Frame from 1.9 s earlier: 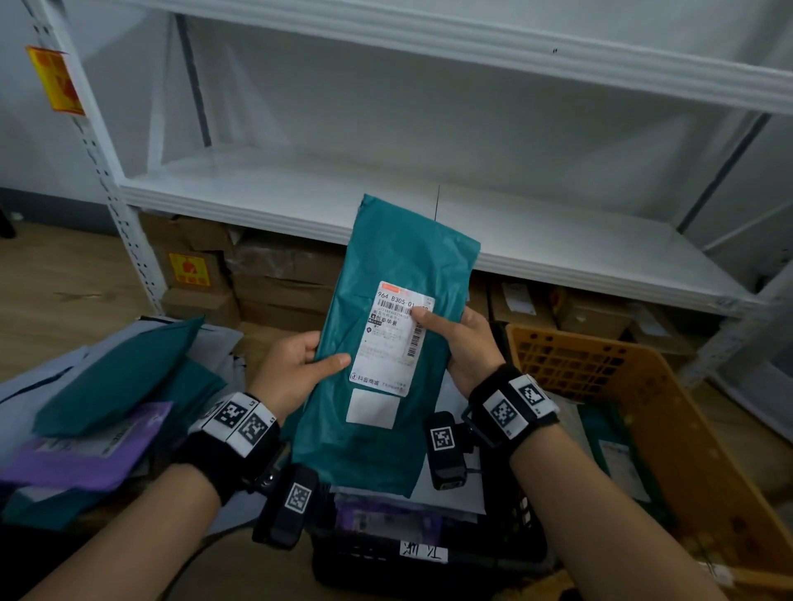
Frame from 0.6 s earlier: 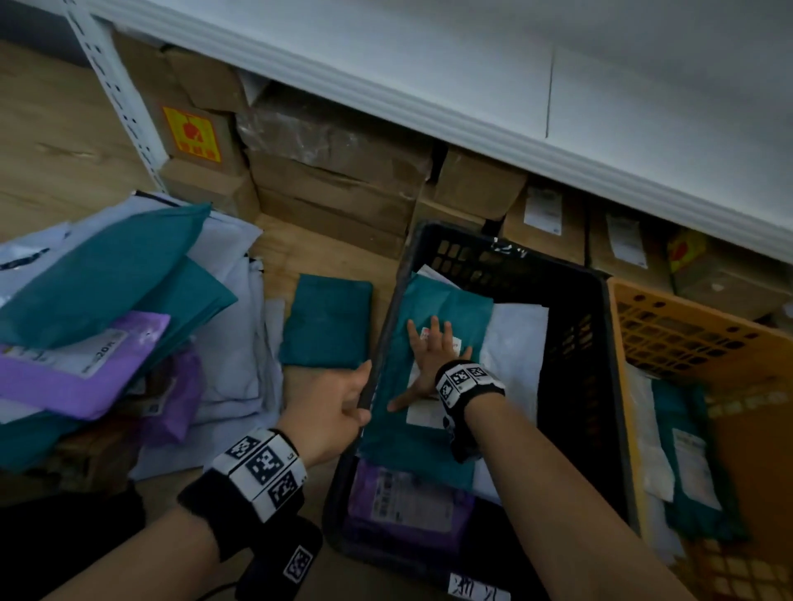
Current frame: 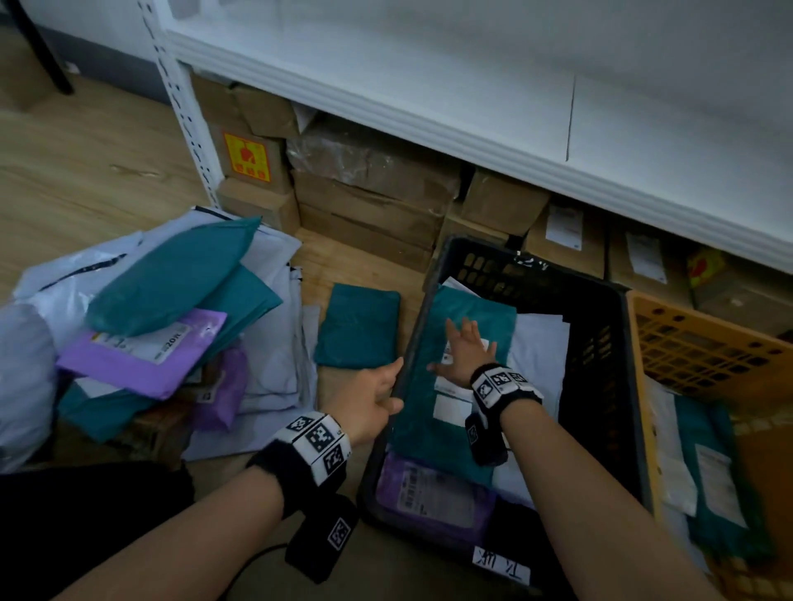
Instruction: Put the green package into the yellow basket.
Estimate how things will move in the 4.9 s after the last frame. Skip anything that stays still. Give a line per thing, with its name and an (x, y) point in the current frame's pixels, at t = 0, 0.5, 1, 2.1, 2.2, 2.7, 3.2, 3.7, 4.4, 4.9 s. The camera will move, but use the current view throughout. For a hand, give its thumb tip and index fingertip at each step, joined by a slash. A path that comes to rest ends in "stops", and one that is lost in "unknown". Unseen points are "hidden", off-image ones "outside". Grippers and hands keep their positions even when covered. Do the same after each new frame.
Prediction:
puffy green package with handwritten sticker: (174, 275) (174, 275) (163, 264) (457, 232) (469, 237) (515, 257) outside (739, 462) (716, 452) (738, 479)
left hand: (398, 402)/(398, 356) (230, 343)/(241, 338) (170, 329)/(173, 309) (357, 357)/(343, 295) (367, 359)/(360, 298) (405, 353)/(412, 300) (609, 387)/(608, 344) (648, 425)/(643, 364) (648, 430)/(644, 364) (641, 427)/(633, 367)
right hand: (427, 366)/(449, 318) (331, 387)/(326, 363) (329, 403)/(333, 387) (493, 312)/(495, 284) (509, 317)/(509, 287) (550, 318)/(555, 285) outside (789, 479)/(790, 463) (666, 469)/(684, 439) (707, 401)/(708, 391)

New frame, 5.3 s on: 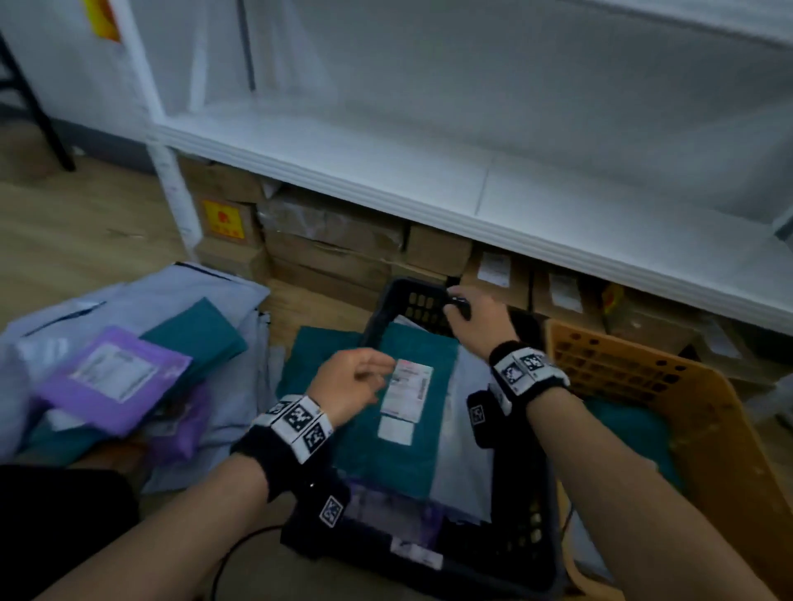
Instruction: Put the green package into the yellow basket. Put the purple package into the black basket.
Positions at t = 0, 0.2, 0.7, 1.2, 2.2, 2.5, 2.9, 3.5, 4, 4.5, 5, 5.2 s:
purple package: (111, 375) (111, 375) (111, 375) (115, 373) (321, 339) (353, 350) (379, 352) (373, 494) (377, 509) (375, 506) (375, 513) (367, 500)
left hand: (378, 377)/(393, 365) (261, 387)/(280, 379) (152, 425)/(159, 414) (149, 426)/(165, 400) (266, 357)/(265, 336) (311, 360)/(312, 358) (327, 380)/(328, 364) (315, 435)/(322, 453) (316, 436)/(334, 438) stops
right hand: (447, 307)/(447, 294) (311, 370)/(309, 357) (278, 409)/(300, 417) (279, 407)/(293, 412) (340, 350)/(342, 333) (371, 365)/(372, 345) (401, 355)/(400, 342) (376, 482)/(385, 472) (380, 489)/(384, 470) (373, 497)/(378, 462) (370, 502)/(380, 486) (352, 471)/(363, 475)

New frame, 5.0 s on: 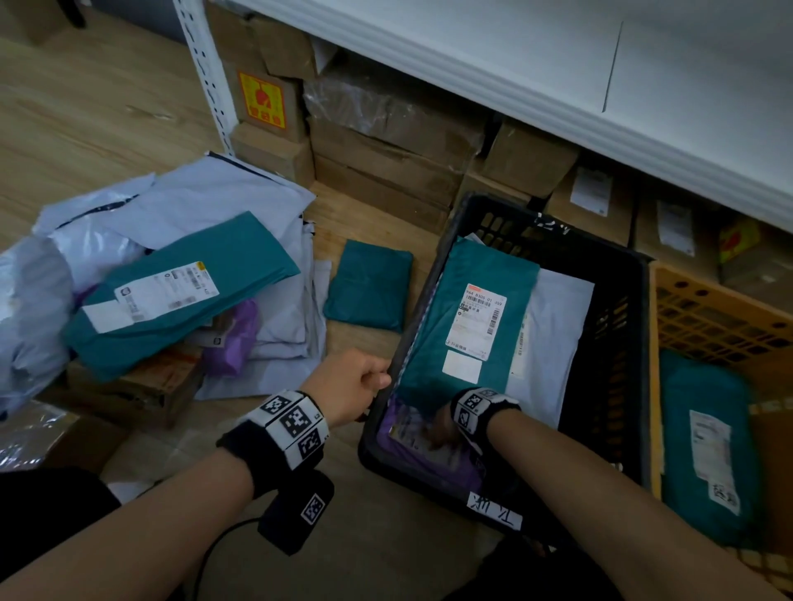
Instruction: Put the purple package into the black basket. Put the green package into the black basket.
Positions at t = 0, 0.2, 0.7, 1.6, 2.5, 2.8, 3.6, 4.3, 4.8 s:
flat green package with yellow-marked label: (177, 292) (177, 292) (177, 292) (184, 280) (458, 294) (480, 301) (484, 286) (478, 331) (463, 331)
left hand: (382, 373)/(400, 373) (386, 374)/(397, 375) (226, 334)/(245, 328) (189, 285)/(191, 259) (387, 280)/(365, 225) (404, 299)/(394, 272) (416, 300)/(401, 280) (411, 342)/(413, 313) (409, 346)/(412, 309)
right hand: (426, 436)/(433, 419) (413, 408)/(422, 411) (346, 320)/(347, 327) (355, 346)/(352, 346) (486, 260)/(485, 243) (521, 293)/(511, 259) (520, 279)/(519, 251) (512, 312)/(520, 305) (435, 360)/(470, 293)

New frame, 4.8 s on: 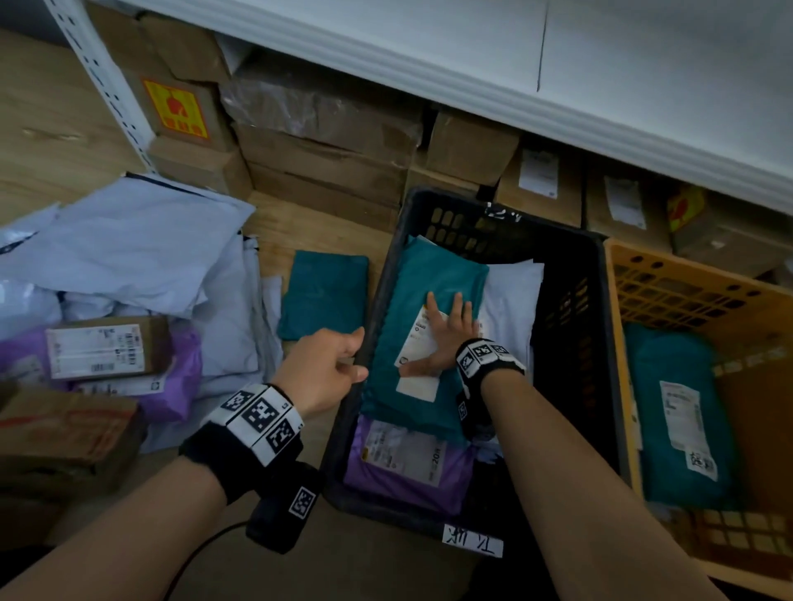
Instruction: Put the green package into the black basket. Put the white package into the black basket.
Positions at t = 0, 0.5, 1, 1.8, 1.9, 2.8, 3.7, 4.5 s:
flat green package with yellow-marked label: (425, 337) (424, 334) (425, 415) stops
white package with yellow-marked label: (130, 245) (130, 245) (130, 245) (125, 237) (127, 236) (225, 11) (422, 204) (502, 292)
left hand: (364, 368)/(364, 325) (364, 365)/(367, 327) (336, 361)/(340, 333) (194, 290)/(167, 266) (211, 282)/(178, 254) (79, 19)/(98, 35) (282, 238)/(277, 208) (422, 300)/(445, 234)
right hand: (399, 372)/(429, 294) (394, 373)/(427, 298) (405, 315)/(421, 281) (307, 343)/(314, 328) (312, 343)/(317, 328) (306, 300)/(316, 299) (529, 264)/(526, 229) (552, 318)/(552, 305)

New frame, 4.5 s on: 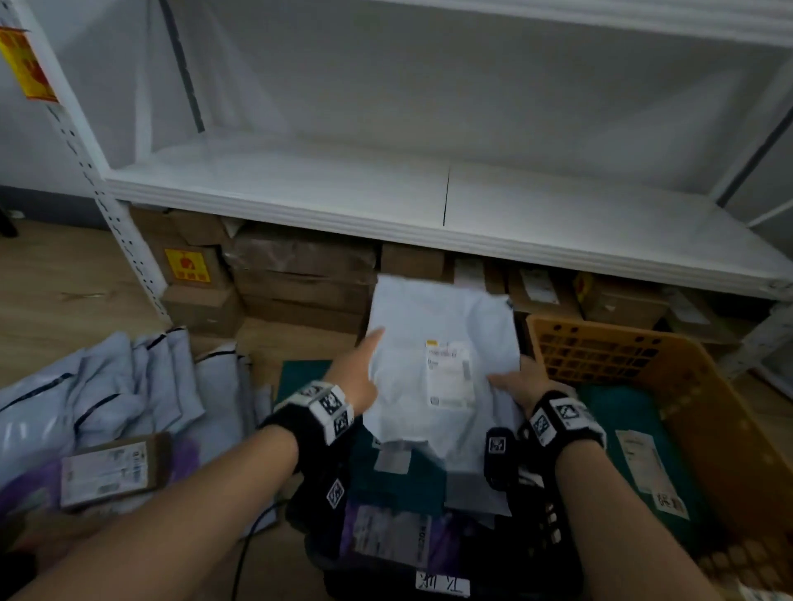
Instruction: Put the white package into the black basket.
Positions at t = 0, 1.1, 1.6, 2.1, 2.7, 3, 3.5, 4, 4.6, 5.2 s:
white package with yellow-marked label: (440, 366) (425, 400) (426, 392) (433, 416) stops
white package with blue-marked label: (18, 410) (18, 410) (18, 410) (18, 410) (18, 410) (31, 406) (150, 407) (178, 418) (221, 369) (244, 367)
white package with red handwriting: hidden hidden hidden (112, 384) (112, 384) (112, 384) (222, 385) (242, 410) stops
left hand: (375, 378)/(387, 328) (417, 429)/(419, 379) (436, 415)/(428, 392) (225, 389)/(236, 388) (129, 419)/(74, 405) (155, 405)/(80, 379) (205, 450)/(199, 413) (208, 437)/(195, 440) (200, 361)/(213, 367) (167, 339)/(172, 325)
right hand: (487, 382)/(487, 371) (423, 422)/(433, 368) (423, 447)/(429, 390) (334, 379)/(334, 371) (274, 434)/(282, 432) (278, 450)/(289, 440) (265, 436)/(290, 438) (274, 431)/(301, 439) (261, 410)/(279, 393) (326, 348)/(328, 335)

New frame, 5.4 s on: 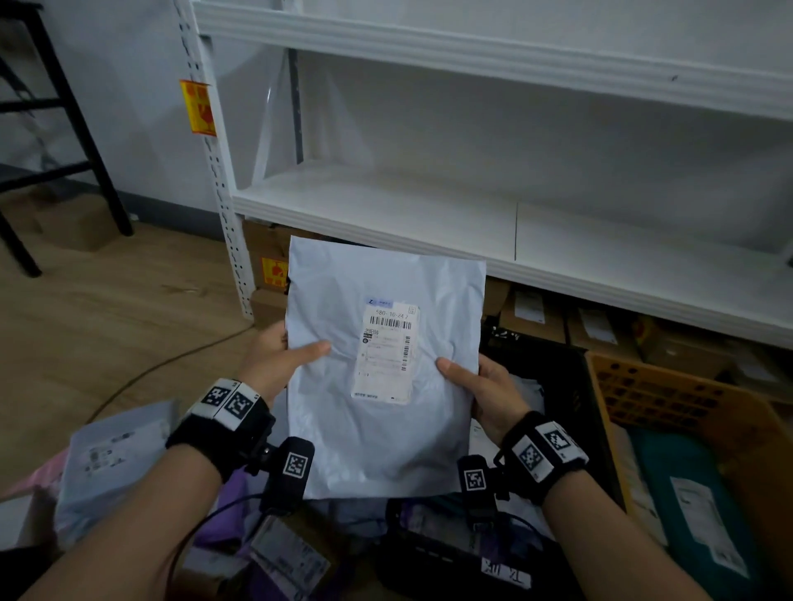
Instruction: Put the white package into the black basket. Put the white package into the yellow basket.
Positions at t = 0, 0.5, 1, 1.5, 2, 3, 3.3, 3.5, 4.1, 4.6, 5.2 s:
white package with blue-marked label: (382, 368) (417, 368) (676, 374) (708, 478) (638, 493) (666, 475) stops
white package with red handwriting: (328, 401) (328, 401) (328, 401) (328, 401) (328, 401) (328, 401) (328, 401) (315, 395) (309, 395) (381, 289) (465, 330)
left hand: (331, 345)/(323, 330) (368, 342)/(357, 327) (594, 396)/(572, 366) (626, 452)/(621, 402) (619, 456)/(617, 409) (550, 447)/(555, 440) (386, 400)/(397, 398) (319, 425)/(325, 419) (308, 433)/(304, 416) (335, 314)/(329, 291) (428, 338)/(413, 325)
right hand: (439, 363)/(436, 356) (472, 367)/(468, 362) (741, 380)/(738, 378) (784, 477)/(779, 467) (594, 487)/(607, 434) (638, 408)/(638, 425) (478, 405)/(474, 409) (414, 411)/(410, 398) (396, 416)/(397, 424) (414, 342)/(403, 354) (502, 373)/(503, 355)

